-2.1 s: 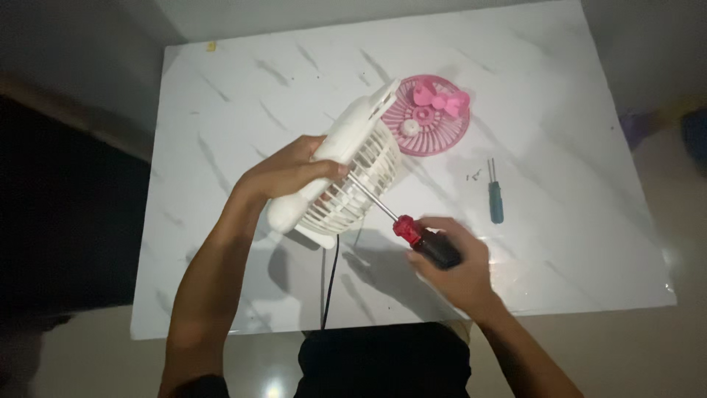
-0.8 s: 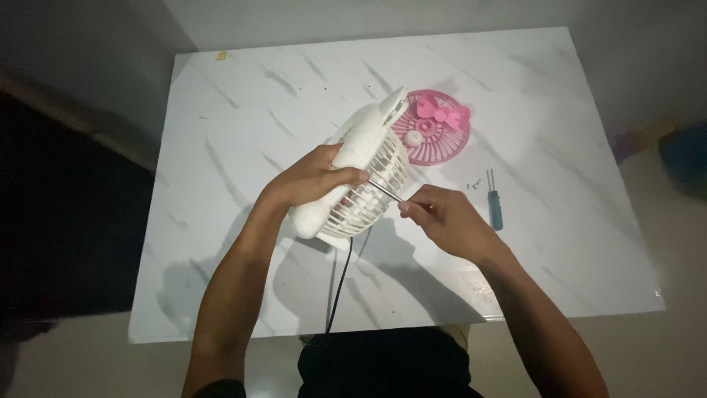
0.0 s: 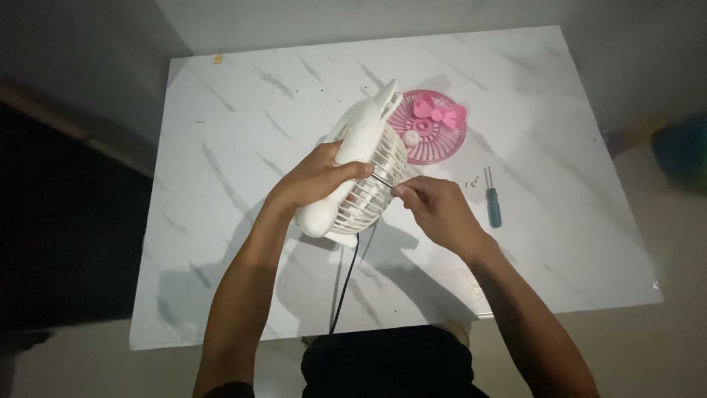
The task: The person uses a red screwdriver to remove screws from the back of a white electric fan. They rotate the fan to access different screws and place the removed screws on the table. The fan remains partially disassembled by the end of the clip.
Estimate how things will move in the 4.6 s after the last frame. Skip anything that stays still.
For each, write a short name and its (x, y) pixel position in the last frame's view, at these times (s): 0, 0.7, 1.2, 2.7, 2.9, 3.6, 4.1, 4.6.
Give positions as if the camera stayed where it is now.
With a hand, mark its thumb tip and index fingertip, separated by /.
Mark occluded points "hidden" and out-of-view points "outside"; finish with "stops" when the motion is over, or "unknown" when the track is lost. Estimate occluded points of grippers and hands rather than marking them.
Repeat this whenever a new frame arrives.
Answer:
white electric fan: (356, 174) (361, 171) (362, 170) (341, 164) (345, 176) (359, 189) (363, 169) (375, 164)
red and black screwdriver: (400, 191) (398, 183) (429, 194) (441, 250) (426, 256) (424, 239) (421, 247) (426, 228)
left hand: (368, 172)/(368, 161) (371, 169)/(369, 154) (371, 169)/(365, 159) (288, 185)/(319, 156) (319, 182)/(335, 170) (373, 239)/(360, 188) (404, 192)/(374, 158) (401, 175)/(396, 159)
right hand: (398, 190)/(397, 190) (388, 183)/(391, 177) (383, 184)/(389, 177) (455, 223)/(438, 214) (414, 246)/(406, 243) (417, 222)/(414, 217) (394, 246)/(406, 223) (390, 224)/(417, 192)

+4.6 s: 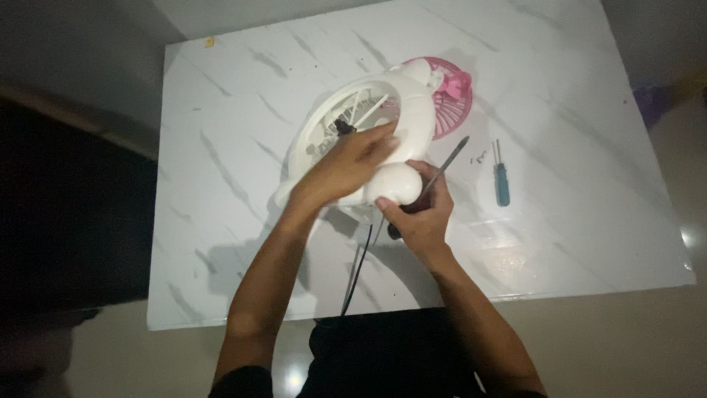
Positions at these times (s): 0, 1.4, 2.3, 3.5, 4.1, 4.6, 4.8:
white electric fan: (365, 135) (335, 163) (325, 147) (291, 143) (368, 189) (337, 166) (325, 146)
red and black screwdriver: (421, 200) (412, 108) (405, 73) (424, 193) (464, 141) (467, 169) (460, 174)
left hand: (392, 145)/(389, 129) (298, 186)/(295, 152) (263, 197)/(278, 133) (188, 160)/(208, 142) (364, 269)/(376, 244) (291, 215)/(282, 185) (249, 190)/(260, 166)
right hand: (382, 198)/(411, 162) (384, 92)/(385, 98) (363, 67)/(380, 70) (427, 180)/(421, 167) (457, 174)/(449, 144) (465, 162)/(458, 148) (466, 179)/(456, 154)

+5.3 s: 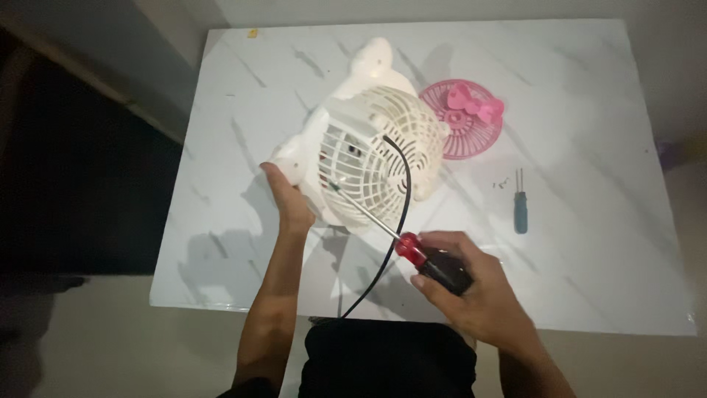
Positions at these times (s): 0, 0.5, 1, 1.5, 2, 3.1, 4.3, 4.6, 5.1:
white electric fan: (365, 144) (375, 147) (365, 142) (378, 150) (386, 167) (389, 166) (387, 166) (384, 163) (382, 157)
red and black screwdriver: (409, 247) (375, 238) (388, 240) (406, 252) (407, 269) (402, 269) (402, 266) stops
left hand: (263, 167)/(288, 149) (269, 166)/(312, 146) (288, 184)/(310, 138) (320, 205)/(329, 150) (342, 213)/(350, 170) (336, 210)/(351, 159) (332, 209)/(344, 160) (329, 206)/(338, 155) (331, 202)/(337, 153)
right hand: (421, 279)/(423, 236) (383, 272)/(389, 237) (395, 277)/(405, 241) (426, 264)/(409, 246) (413, 283)/(416, 245) (408, 292)/(407, 253) (404, 288)/(404, 249) (415, 289)/(402, 254) (417, 276)/(404, 246)

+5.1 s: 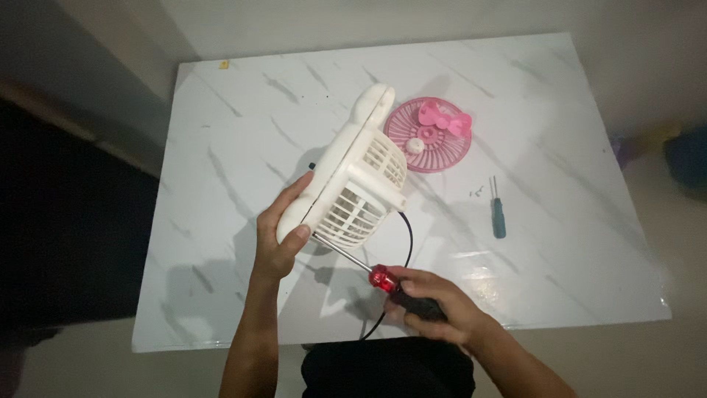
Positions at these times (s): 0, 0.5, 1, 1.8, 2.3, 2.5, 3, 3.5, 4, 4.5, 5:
white electric fan: (351, 177) (351, 181) (350, 175) (349, 172) (342, 163) (341, 162) (340, 160) stops
red and black screwdriver: (382, 277) (385, 280) (384, 280) (384, 271) (389, 257) (385, 258) (386, 258) (393, 245) (393, 251) (395, 247) (391, 254)
left hand: (306, 227)/(307, 177) (314, 229)/(309, 179) (313, 231)/(310, 178) (312, 226)/(307, 174) (298, 217)/(299, 162) (297, 212)/(298, 159) (297, 208)/(294, 159) (303, 205)/(299, 155) stops
right hand: (398, 288)/(382, 259) (407, 279)/(392, 267) (410, 276)/(385, 275) (397, 300)/(394, 268) (415, 288)/(410, 250) (404, 296)/(396, 259) (404, 285)/(406, 256) (414, 274)/(403, 247) (421, 270)/(424, 244) (414, 282)/(407, 243) (413, 287)/(414, 261)

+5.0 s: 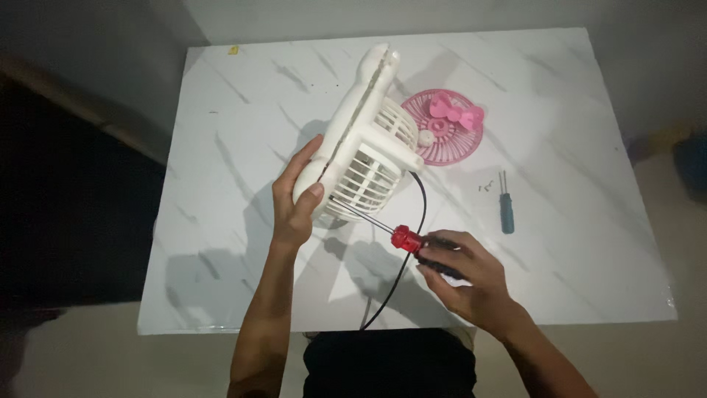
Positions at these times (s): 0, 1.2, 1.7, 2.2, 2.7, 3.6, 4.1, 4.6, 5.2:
white electric fan: (361, 144) (363, 144) (369, 148) (345, 141) (330, 147) (366, 171) (353, 171) (351, 175) (351, 180)
red and black screwdriver: (404, 238) (404, 237) (428, 242) (434, 175) (365, 143) (460, 160) (459, 155) (443, 164) (429, 217)
left hand: (320, 192)/(318, 140) (323, 192)/(322, 141) (327, 198)/(327, 144) (285, 171)/(297, 132) (257, 159)/(283, 127) (340, 213)/(339, 158) (314, 205)/(307, 165) (337, 178)/(326, 141) (340, 186)/(338, 152)
right hand: (425, 271)/(427, 245) (420, 256)/(416, 229) (438, 267)/(438, 235) (416, 193)/(450, 163) (361, 156)/(382, 132) (422, 169)/(445, 163) (424, 162)/(448, 159) (424, 177)/(442, 170) (427, 243)/(436, 206)

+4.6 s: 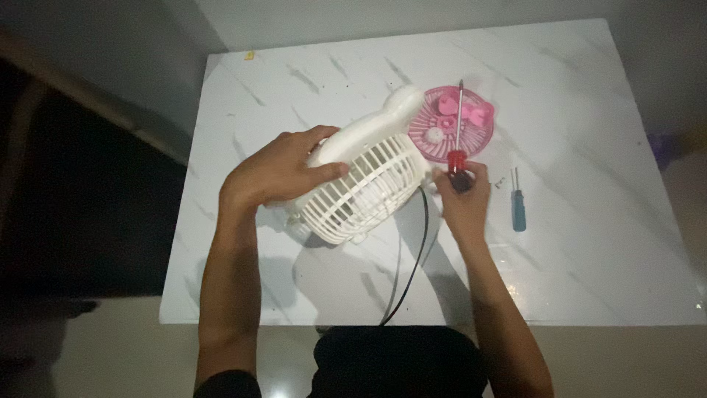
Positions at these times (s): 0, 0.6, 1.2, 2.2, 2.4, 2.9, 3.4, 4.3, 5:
white electric fan: (359, 171) (359, 177) (365, 192) (359, 204) (360, 200) (358, 201) (358, 201) stops
red and black screwdriver: (456, 160) (437, 214) (435, 239) (426, 256) (428, 254) (425, 258) (424, 259) (437, 244) (435, 247)
left hand: (344, 174)/(335, 138) (348, 183)/(347, 149) (378, 168)/(368, 190) (375, 185)/(368, 206) (378, 182)/(368, 200) (376, 185)/(367, 203) (380, 181)/(371, 201) (389, 171)/(379, 189) (387, 173)/(375, 192)
right hand: (437, 173)/(455, 166) (434, 241)/(444, 203) (440, 258)/(437, 225) (439, 261)/(420, 254) (435, 267)/(434, 247) (433, 272)/(428, 256) (446, 259)/(431, 252) (457, 259)/(447, 243) (459, 261)/(449, 248)

